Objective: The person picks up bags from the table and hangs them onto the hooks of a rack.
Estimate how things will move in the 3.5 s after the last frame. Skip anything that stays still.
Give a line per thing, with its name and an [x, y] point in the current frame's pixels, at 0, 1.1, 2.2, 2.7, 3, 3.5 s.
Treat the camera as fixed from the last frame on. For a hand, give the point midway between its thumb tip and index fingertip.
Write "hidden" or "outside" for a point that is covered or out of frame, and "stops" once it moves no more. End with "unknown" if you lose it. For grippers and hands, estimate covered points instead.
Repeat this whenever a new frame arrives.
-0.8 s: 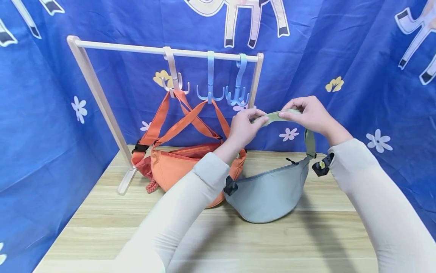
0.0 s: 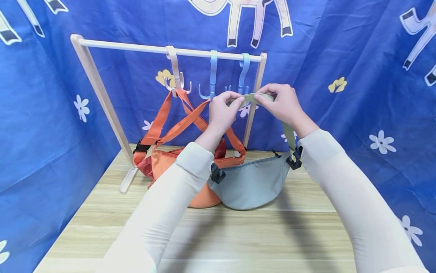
grey crescent bag with green strap: [249, 184] [237, 186] [232, 188] stops
left hand: [233, 97] [214, 86] [215, 103] [207, 108] [199, 111] [181, 116]
right hand: [244, 95] [227, 85] [228, 103] [239, 110] [247, 114] [265, 121]

